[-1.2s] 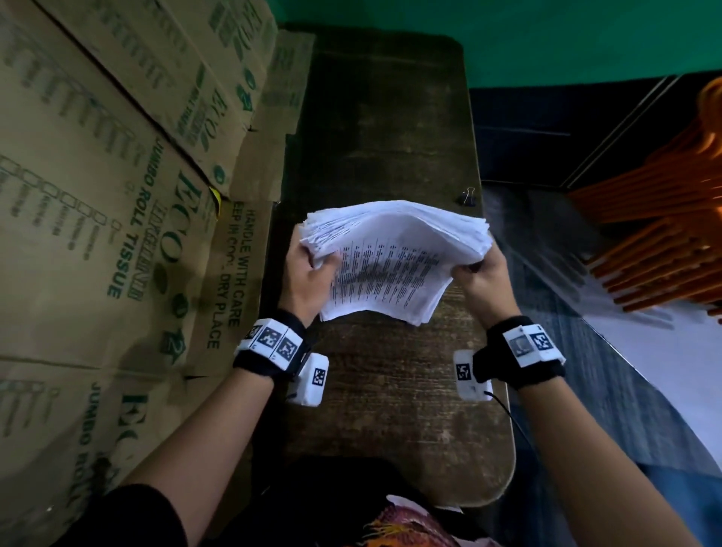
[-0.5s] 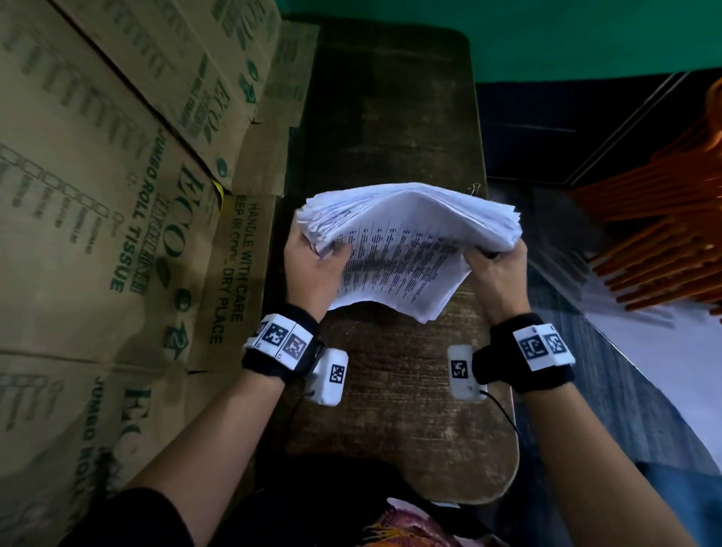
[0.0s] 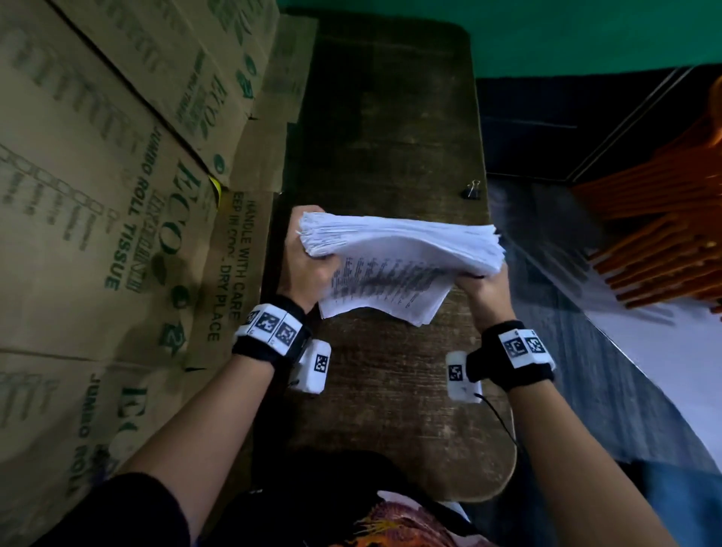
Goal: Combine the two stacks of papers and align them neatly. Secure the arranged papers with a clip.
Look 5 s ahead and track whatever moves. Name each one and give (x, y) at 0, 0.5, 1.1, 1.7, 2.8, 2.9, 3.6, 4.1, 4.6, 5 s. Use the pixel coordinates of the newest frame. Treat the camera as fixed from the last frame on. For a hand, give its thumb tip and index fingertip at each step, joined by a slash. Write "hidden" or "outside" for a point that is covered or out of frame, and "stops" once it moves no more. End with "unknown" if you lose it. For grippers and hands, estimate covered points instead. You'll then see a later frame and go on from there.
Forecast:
stack of printed papers: (397, 262) (396, 261) (392, 259) (396, 248) (391, 257) (385, 283) (379, 317) stops
black binder clip: (472, 191) (472, 191) (472, 191) (472, 191) (472, 191) (472, 191) (472, 191) (462, 200) (453, 209) (419, 224)
left hand: (336, 250)/(329, 223) (336, 244)/(331, 229) (335, 259)/(331, 237) (345, 256)/(335, 238) (349, 249)/(326, 215) (346, 259)/(328, 228) (341, 257)/(322, 253) (347, 247)/(333, 239) (351, 260)/(338, 245) (344, 267)/(334, 242)
right hand: (454, 278)/(453, 251) (426, 300)/(428, 294) (455, 271)/(457, 228) (452, 258)/(446, 228) (440, 260)/(445, 228) (432, 268)/(435, 244) (405, 254)/(425, 255) (462, 190)/(473, 173) (458, 205)/(463, 208) (427, 231)/(429, 219)

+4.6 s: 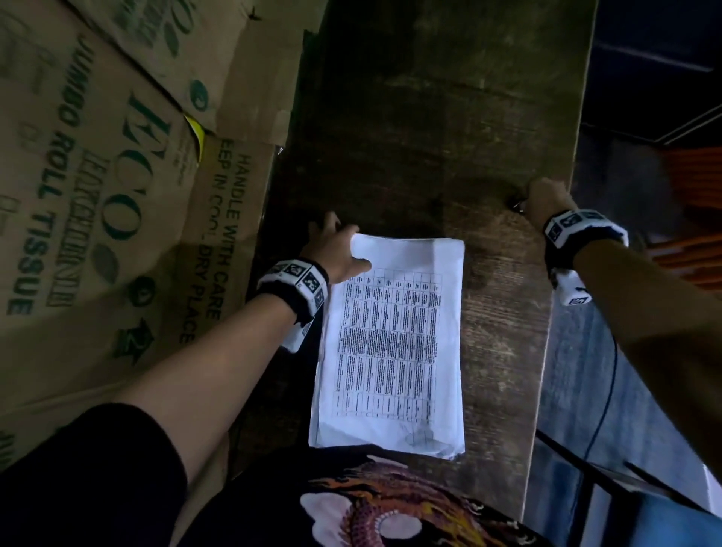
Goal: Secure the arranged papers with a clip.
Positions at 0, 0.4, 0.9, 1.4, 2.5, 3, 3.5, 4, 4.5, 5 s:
stack of printed papers: (390, 344) (390, 344) (390, 344) (391, 344) (393, 362) (395, 357) (396, 360) (426, 284) (488, 225) (493, 198)
black binder clip: (518, 206) (467, 231) (440, 217) (416, 231) (409, 259) (418, 256) (423, 256) (448, 163) (516, 141) (522, 113)
left hand: (366, 265)/(353, 238) (357, 271)/(349, 232) (358, 265)/(359, 233) (372, 263)/(370, 247) (373, 290)/(366, 265) (375, 273)/(374, 269) (380, 300)/(370, 272) (397, 287)/(375, 260) (428, 275)/(425, 225) (436, 254)/(440, 212)
right hand: (528, 202)/(533, 206) (476, 242)/(482, 225) (443, 230)/(446, 212) (423, 240)/(432, 228) (416, 264)/(409, 249) (417, 299)/(424, 266) (418, 286)/(418, 274) (471, 326)/(491, 281) (513, 268)/(539, 258) (502, 281)/(530, 236)

